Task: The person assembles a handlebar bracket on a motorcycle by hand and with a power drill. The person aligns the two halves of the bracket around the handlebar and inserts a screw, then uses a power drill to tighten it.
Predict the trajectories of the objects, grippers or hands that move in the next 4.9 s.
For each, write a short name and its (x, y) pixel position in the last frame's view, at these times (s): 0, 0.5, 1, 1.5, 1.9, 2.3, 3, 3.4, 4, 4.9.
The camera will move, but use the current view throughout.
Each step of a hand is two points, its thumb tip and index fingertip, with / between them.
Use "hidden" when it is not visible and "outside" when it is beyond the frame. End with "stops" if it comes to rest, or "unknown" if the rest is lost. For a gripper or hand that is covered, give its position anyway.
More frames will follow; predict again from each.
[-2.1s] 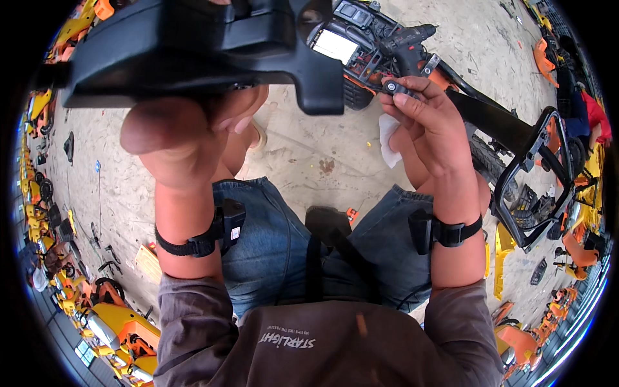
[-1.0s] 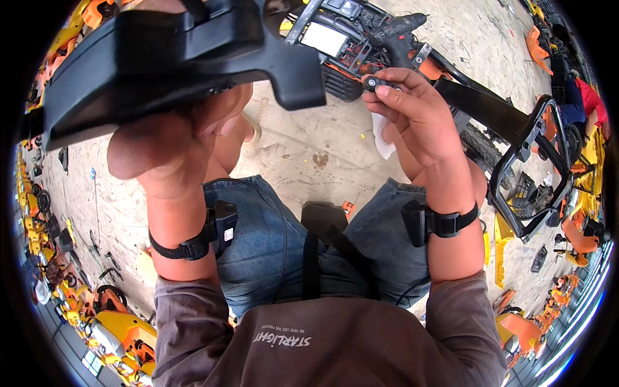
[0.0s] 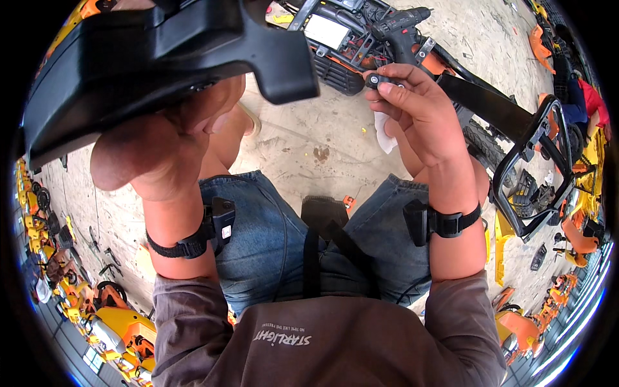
black brake lever housing with cables: (160, 63) (158, 61) (160, 67) (163, 65) (167, 59) (168, 66) (175, 66) (167, 65) (164, 65) (173, 58)
left hand: (97, 228)/(190, 0) (94, 209)/(180, 3) (101, 197)/outside (93, 198)/(181, 5) (99, 212)/outside (106, 227)/(193, 1) (104, 215)/outside (93, 205)/outside (104, 227)/(181, 23) (115, 270)/(207, 63)

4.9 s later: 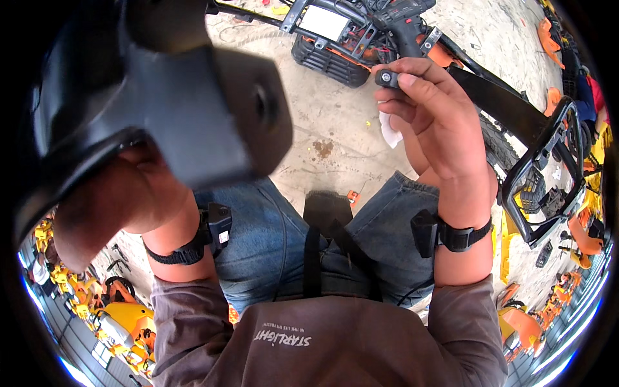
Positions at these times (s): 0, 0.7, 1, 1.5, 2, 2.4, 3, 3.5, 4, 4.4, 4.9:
black brake lever housing with cables: (111, 102) (106, 109) (105, 102) (115, 99) (170, 41) (174, 76) (200, 31) (197, 25) (204, 20) (188, 15) (184, 18)
small black clamp half with screw: (391, 79) (404, 77) (404, 76) (397, 77) (381, 79) (375, 82) (372, 72) stops
left hand: (101, 310)/(146, 99) (97, 303)/(146, 133) (88, 302)/(134, 152) (59, 230)/(134, 68) (102, 162)/outside (101, 189)/(250, 22) (103, 159)/outside (103, 147)/outside (107, 137)/outside (97, 139)/outside (93, 138)/outside
right hand: (412, 75)/(397, 68) (426, 74)/(408, 63) (423, 74)/(408, 62) (406, 86)/(398, 68) (387, 87)/(382, 70) (384, 89)/(380, 69) (380, 78)/(377, 61) stops

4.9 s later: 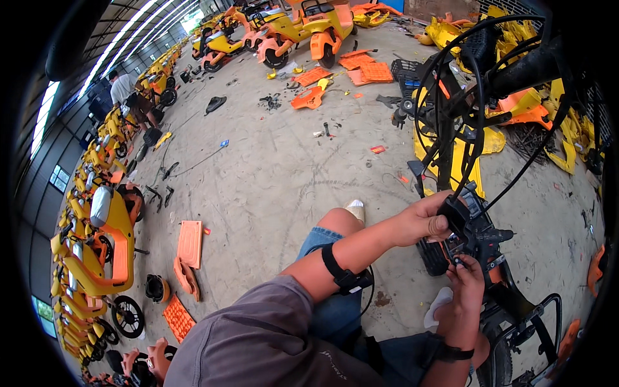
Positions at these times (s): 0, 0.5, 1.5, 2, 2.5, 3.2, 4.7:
black brake lever housing with cables: (455, 216) (453, 215) (455, 214) (456, 213) (456, 212) (462, 209) (494, 188)
left hand: (441, 221)/(465, 212) (439, 222)/(465, 209) (445, 221)/(462, 211) (447, 222)/(463, 210) (448, 220)/(463, 208) (449, 216)/(469, 209) (483, 180)/(484, 190)

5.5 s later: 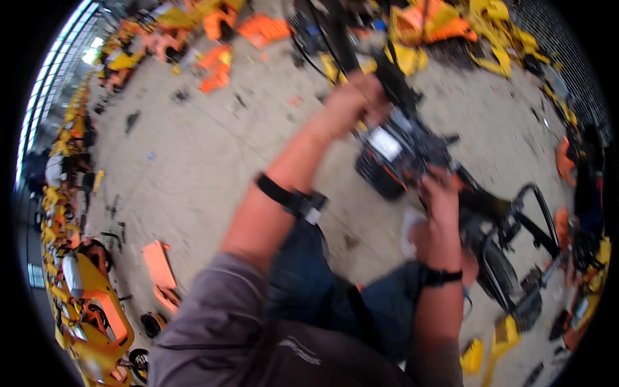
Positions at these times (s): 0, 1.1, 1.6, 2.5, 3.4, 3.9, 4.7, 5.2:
black brake lever housing with cables: (395, 85) hidden hidden (388, 165) (360, 174) (369, 171) (368, 171) (380, 174)
small black clamp half with screw: (428, 176) (426, 175) (429, 171) (457, 172) (425, 189) (416, 189) (409, 187) (412, 194)
left hand: (378, 85)/(372, 97) (317, 87)/(372, 102) (312, 82)/(369, 107) (360, 155)/(399, 166) (330, 186)/(365, 161) (330, 179)/(368, 155) (330, 182)/(367, 157) (364, 190)/(385, 162)
right hand: (424, 176)/(427, 166) (428, 177)/(429, 168) (433, 172)/(431, 166) (461, 194)/(462, 158) (430, 192)/(422, 190) (423, 192)/(414, 193) (413, 195)/(409, 187) (421, 194)/(417, 190)

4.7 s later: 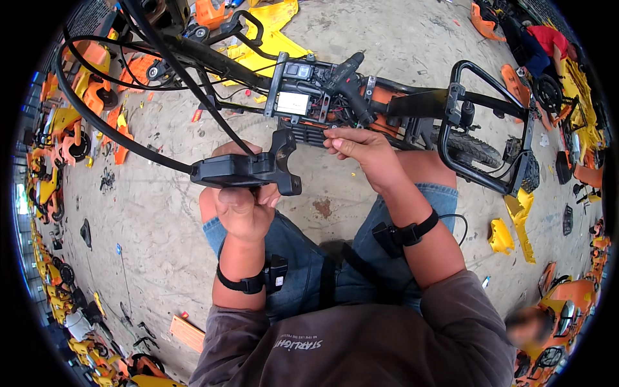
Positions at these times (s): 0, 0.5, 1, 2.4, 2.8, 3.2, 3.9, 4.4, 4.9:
black brake lever housing with cables: (244, 170) (211, 174) (218, 176) (231, 181) (226, 186) (251, 179) (444, 245) stops
small black clamp half with screw: (329, 136) (339, 139) (347, 142) hidden hidden hidden hidden (304, 184) hidden
left hand: (220, 203)/(252, 147) (262, 184)/(273, 139) (259, 169)/(278, 118) (263, 167)/(280, 128) (264, 173)/(278, 126) (291, 167)/(287, 118) (294, 156)/(285, 131) (295, 155)/(290, 149) (301, 157)/(301, 149)
right hand: (337, 142)/(330, 136) (346, 135)/(341, 133) (352, 151)/(340, 133) (327, 147)/(330, 152) (336, 141)/(337, 150) (331, 146)/(328, 150) (326, 161)/(319, 157) (313, 194)/(294, 171) (307, 191)/(294, 183)

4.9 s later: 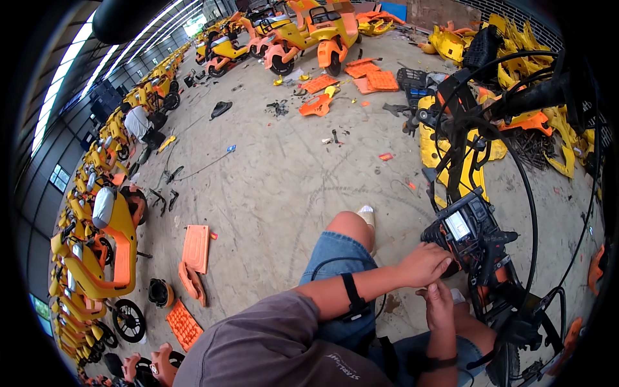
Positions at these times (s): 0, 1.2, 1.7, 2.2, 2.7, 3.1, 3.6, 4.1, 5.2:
left hand: (448, 264)/(449, 260) (431, 230)/(447, 235) (414, 215)/(432, 218) (438, 230)/(461, 247) (435, 228)/(456, 243) (444, 247)/(452, 259) (415, 223)/(414, 219) (445, 252)/(445, 249) (429, 246)/(434, 241)
right hand: (433, 285)/(426, 273) (412, 281)/(425, 264) (414, 275)/(421, 258) (426, 273)/(431, 265) (434, 268)/(440, 260) (450, 269)/(450, 270) (433, 256)/(431, 255) (440, 250)/(438, 249) (470, 273)/(468, 262)

